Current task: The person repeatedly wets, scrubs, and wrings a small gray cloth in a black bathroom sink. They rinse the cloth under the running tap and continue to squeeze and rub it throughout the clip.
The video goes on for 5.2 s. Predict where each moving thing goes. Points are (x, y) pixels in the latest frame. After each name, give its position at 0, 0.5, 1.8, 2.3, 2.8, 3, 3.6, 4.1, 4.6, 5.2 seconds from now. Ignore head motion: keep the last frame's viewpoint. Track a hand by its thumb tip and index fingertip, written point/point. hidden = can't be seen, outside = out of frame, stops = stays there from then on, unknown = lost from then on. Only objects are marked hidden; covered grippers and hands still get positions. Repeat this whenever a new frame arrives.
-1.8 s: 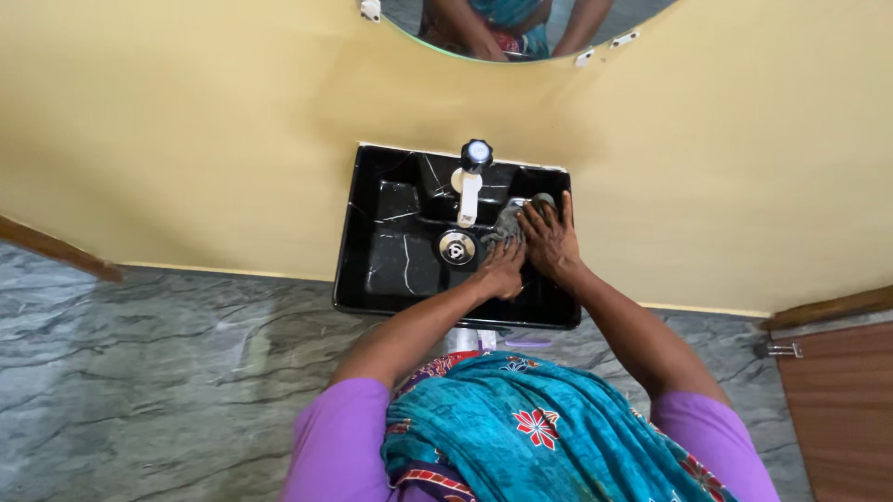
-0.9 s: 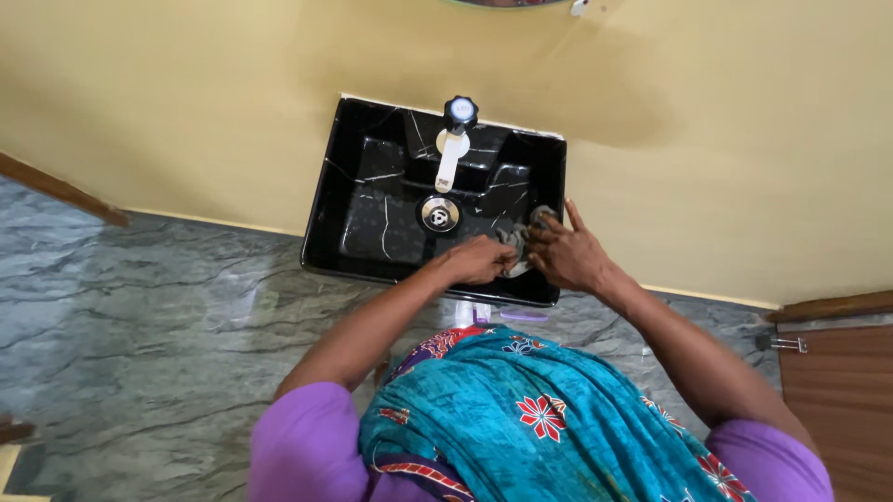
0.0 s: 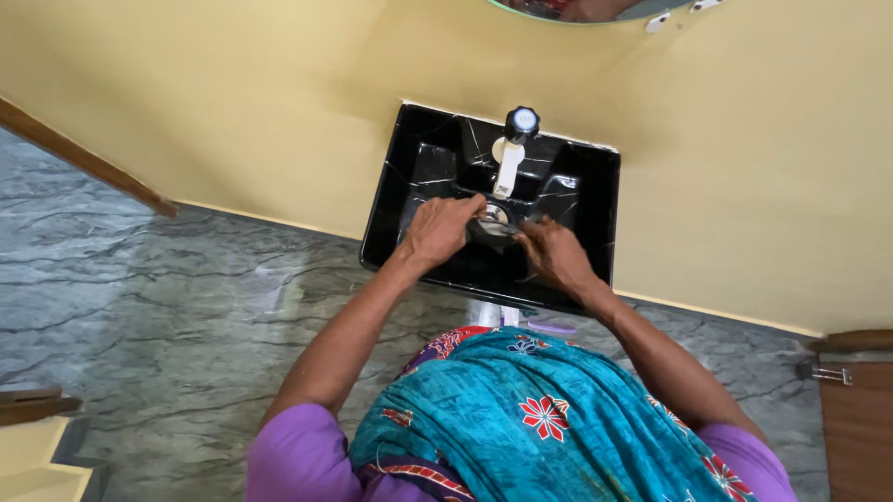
small gray cloth: (500, 229) (485, 245) (500, 217) (428, 219) (502, 239) (528, 221) (560, 184) (538, 248) (467, 266) (415, 228)
left hand: (464, 219)/(480, 209) (476, 257)/(480, 243) (499, 250)/(506, 220) (427, 262)/(441, 225) (518, 280)/(509, 259) (550, 266)/(542, 239) (561, 240)/(564, 206) (518, 271)/(536, 273) (441, 267)/(453, 261) (392, 207)/(396, 208)
right hand: (520, 239)/(522, 234) (497, 267)/(490, 240) (507, 245)/(513, 210) (446, 255)/(438, 217) (521, 278)/(513, 242) (554, 248)/(545, 215) (571, 200)/(572, 171) (557, 280)/(571, 272) (480, 272)/(487, 280) (439, 259)/(435, 242)

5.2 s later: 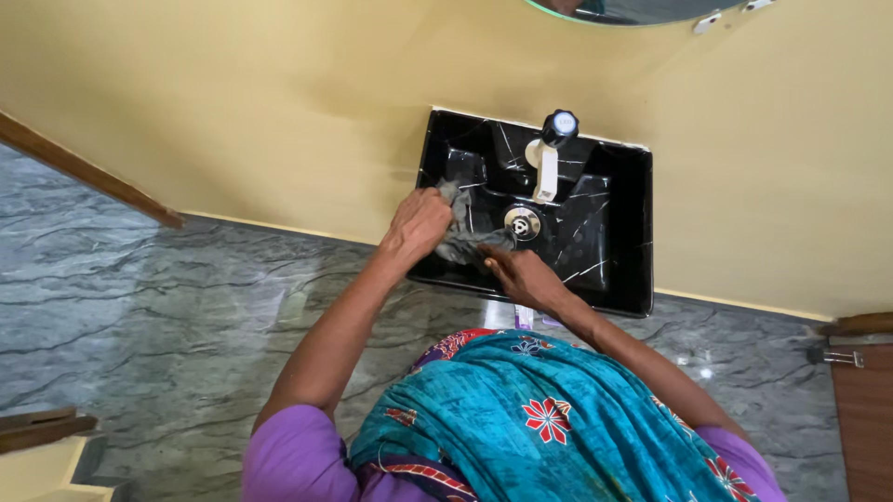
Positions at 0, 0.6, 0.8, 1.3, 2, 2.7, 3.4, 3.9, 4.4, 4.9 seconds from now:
small gray cloth: (463, 234) (462, 187) (461, 167) (467, 166) (541, 213) (574, 167) (578, 192) (573, 170) (562, 210) (566, 222)
left hand: (439, 215)/(442, 215) (460, 210)/(466, 184) (462, 198)/(466, 169) (472, 186)/(474, 161) (538, 217)/(538, 217) (595, 190)/(571, 164) (586, 220)/(582, 196) (573, 215)/(542, 181) (547, 232)/(546, 211) (542, 228)/(542, 212)
right hand: (491, 265)/(484, 248) (454, 248)/(454, 211) (449, 230)/(453, 193) (467, 215)/(461, 184) (579, 220)/(559, 206) (597, 183)/(579, 146) (592, 206)/(590, 198) (585, 211)/(579, 169) (586, 215)/(583, 209) (599, 212)/(593, 205)

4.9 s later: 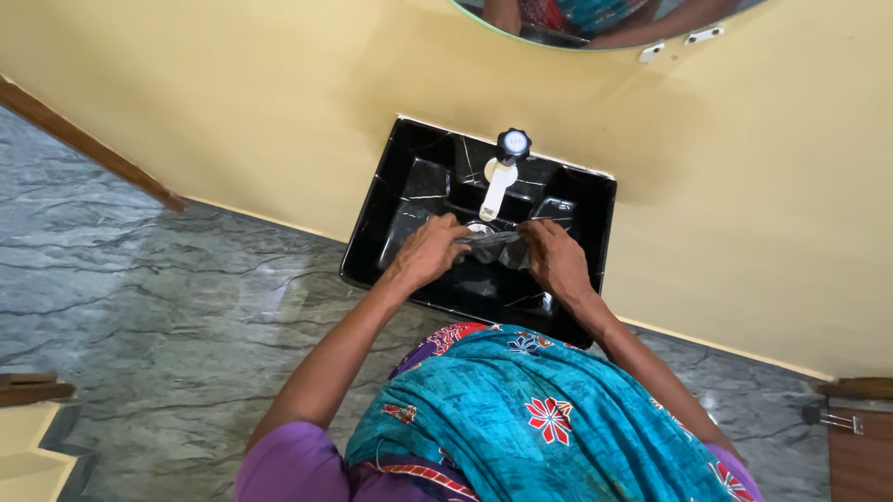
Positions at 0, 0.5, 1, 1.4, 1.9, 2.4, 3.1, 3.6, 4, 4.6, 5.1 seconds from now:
small gray cloth: (494, 244) (491, 240) (484, 236) (464, 264) (469, 242) (479, 245) (453, 246) (525, 236) (549, 211) (508, 261) (436, 259)
left hand: (469, 247)/(472, 231) (449, 245)/(451, 231) (424, 226)/(444, 214) (427, 270)/(436, 253) (452, 274)/(462, 243) (460, 272)/(469, 247) (429, 279)/(448, 258) (506, 284)/(512, 248) (507, 263)/(531, 228) (489, 275)/(483, 273) (406, 262)/(403, 248)
right hand: (527, 237)/(522, 229) (527, 246)/(535, 233) (549, 251)/(532, 234) (503, 288)/(504, 269) (464, 272)/(465, 246) (470, 272)/(479, 244) (448, 279)/(451, 261) (512, 264)/(525, 235) (526, 240)/(541, 206) (501, 278)/(497, 268) (422, 285)/(419, 278)

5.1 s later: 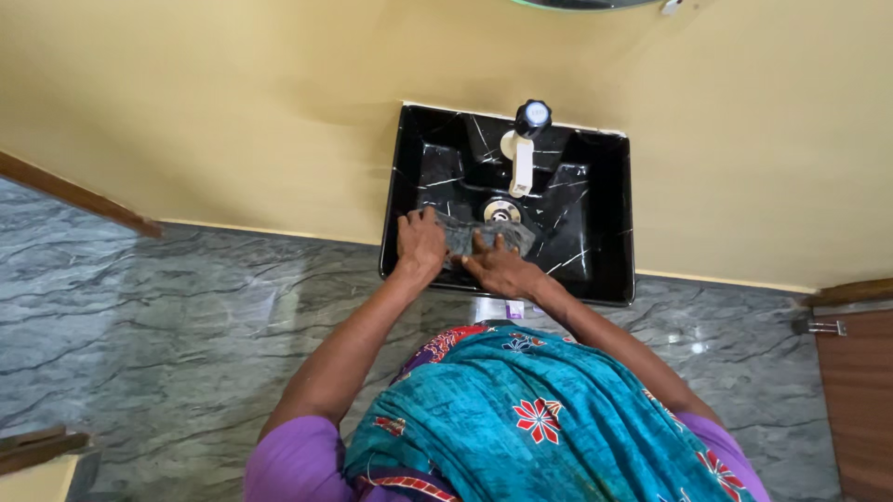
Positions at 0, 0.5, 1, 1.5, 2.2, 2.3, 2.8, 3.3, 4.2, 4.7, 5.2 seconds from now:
small gray cloth: (472, 237) (512, 253) (488, 215) (510, 218) (491, 241) (482, 232) (481, 201) (525, 220) (550, 199) (557, 213) (519, 247)
left hand: (440, 245)/(434, 232) (493, 236)/(481, 232) (468, 219)/(472, 186) (514, 248)/(514, 210) (486, 263)/(483, 236) (473, 257)/(468, 228) (480, 231)/(473, 193) (524, 252)/(519, 215) (565, 241)/(561, 193) (564, 252)/(568, 234) (508, 268)/(494, 255)
right hand: (468, 264)/(459, 258) (538, 242)/(539, 235) (494, 249)/(492, 219) (518, 255)/(516, 218) (505, 274)/(490, 262) (490, 263)/(477, 254) (489, 241)/(479, 215) (529, 254)/(524, 225) (563, 207)/(564, 176) (570, 242)/(567, 205) (534, 280)/(515, 271)

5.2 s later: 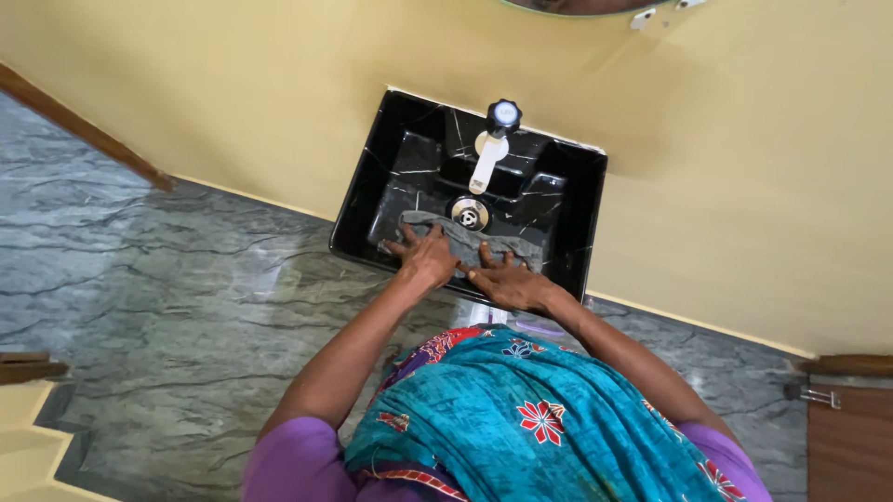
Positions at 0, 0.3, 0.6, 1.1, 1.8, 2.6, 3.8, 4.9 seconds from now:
small gray cloth: (469, 244) (444, 226) (433, 195) (430, 178) (433, 180) (458, 187) (476, 135) (474, 135)
left hand: (455, 264)/(447, 249) (427, 242)/(426, 208) (418, 212)/(419, 164) (420, 191)/(429, 152) (427, 180)/(429, 144) (437, 159)/(442, 146) (466, 168)/(466, 134) (466, 172)/(464, 133)
right hand: (472, 278)/(461, 267) (439, 266)/(430, 249) (405, 241)/(416, 212) (411, 217)/(417, 189) (447, 191)/(454, 181) (505, 178)/(516, 171) (488, 182)/(508, 139) (492, 182)/(506, 144)

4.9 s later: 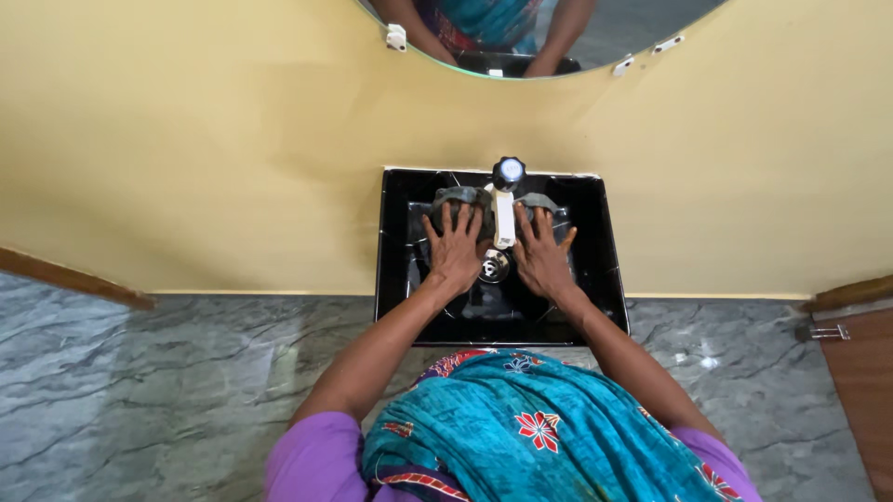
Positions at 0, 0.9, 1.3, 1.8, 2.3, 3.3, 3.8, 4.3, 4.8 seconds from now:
small gray cloth: (487, 206) (489, 197) (488, 214) (486, 183) (488, 208) (486, 199) (478, 224) (448, 264) (478, 287)
left hand: (490, 243)/(477, 206) (479, 253)/(475, 209) (492, 249)/(480, 215) (477, 232)/(476, 184) (491, 244)/(478, 210) (490, 228)/(475, 194) (467, 257)/(470, 215) (437, 285)/(440, 250) (477, 298)/(468, 280)
right hand: (516, 245)/(520, 207) (517, 231)/(518, 195) (512, 254)/(517, 218) (512, 222)/(517, 195) (513, 249)/(519, 209) (504, 237)/(509, 200) (498, 254)/(535, 226) (449, 302)/(445, 279) (497, 311)/(500, 296)

